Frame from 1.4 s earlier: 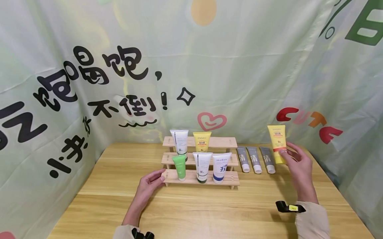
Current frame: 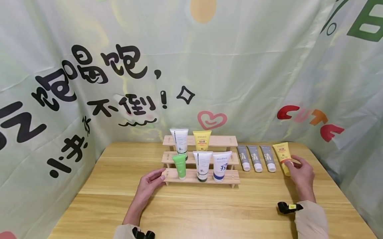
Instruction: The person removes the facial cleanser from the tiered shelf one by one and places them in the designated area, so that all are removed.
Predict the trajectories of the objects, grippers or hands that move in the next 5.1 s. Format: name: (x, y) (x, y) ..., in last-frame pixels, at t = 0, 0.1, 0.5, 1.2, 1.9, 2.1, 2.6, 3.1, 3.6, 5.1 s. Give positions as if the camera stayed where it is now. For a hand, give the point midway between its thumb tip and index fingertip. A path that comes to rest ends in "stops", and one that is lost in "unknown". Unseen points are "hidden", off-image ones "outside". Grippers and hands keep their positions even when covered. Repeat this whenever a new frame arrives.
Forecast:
right hand: (295, 160) (295, 159) (293, 159) (295, 159) (298, 159) (299, 157) (287, 147) (270, 141) (254, 140) (209, 141)

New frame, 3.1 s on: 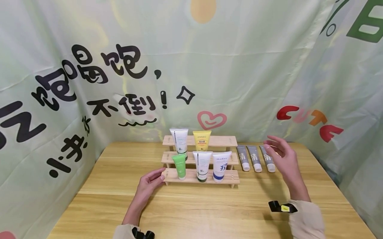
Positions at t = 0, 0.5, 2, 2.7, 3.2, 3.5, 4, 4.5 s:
yellow cleanser tube: (202, 142) (202, 142) (201, 142) (207, 137) (228, 127) (241, 134) (256, 146) (266, 153)
right hand: (270, 142) (254, 140) (209, 141) (214, 136) (237, 120) (249, 123) (264, 134) (272, 146)

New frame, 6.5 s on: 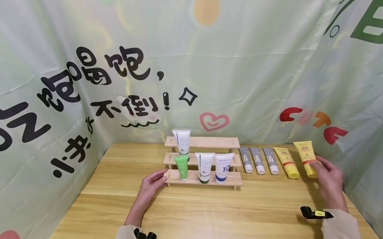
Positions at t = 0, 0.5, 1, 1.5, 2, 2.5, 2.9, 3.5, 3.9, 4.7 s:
yellow cleanser tube: (308, 159) (305, 162) (303, 162) (302, 162) (303, 163) (303, 167) stops
right hand: (317, 157) (314, 161) (315, 163) (317, 163) (318, 164) (322, 160) (319, 153) (285, 144) (260, 147) (226, 140)

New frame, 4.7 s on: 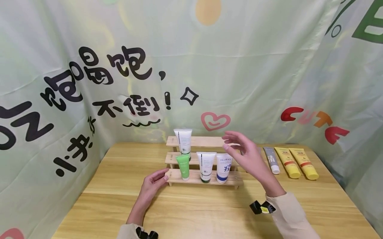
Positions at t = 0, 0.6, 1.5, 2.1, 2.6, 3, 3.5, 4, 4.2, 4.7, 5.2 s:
white tube with dark green cap: (184, 143) (184, 143) (184, 143) (189, 141) (211, 120) (235, 114) (256, 129) (261, 150) (260, 154) (265, 169) (262, 184)
right hand: (227, 139) (199, 132) (189, 138) (194, 133) (222, 111) (249, 104) (265, 112) (268, 132) (268, 137) (272, 155) (269, 173)

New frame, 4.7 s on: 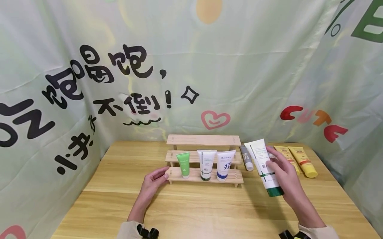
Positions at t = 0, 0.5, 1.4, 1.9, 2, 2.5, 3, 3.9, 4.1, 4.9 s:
white tube with dark green cap: (265, 167) (262, 182) (260, 197) (257, 196) (258, 196) stops
right hand: (272, 154) (268, 171) (262, 185) (263, 185) (264, 185) (264, 185) (262, 171) (238, 159) (234, 161) (229, 165)

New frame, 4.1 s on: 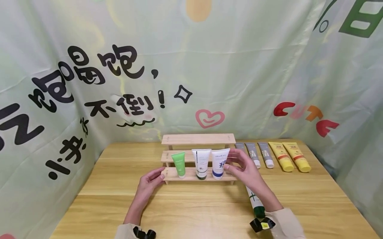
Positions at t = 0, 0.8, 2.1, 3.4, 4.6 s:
white tube with blue band: (219, 163) (219, 163) (231, 160) (259, 173) (275, 189)
right hand: (229, 160) (224, 163) (236, 154) (266, 165) (279, 179)

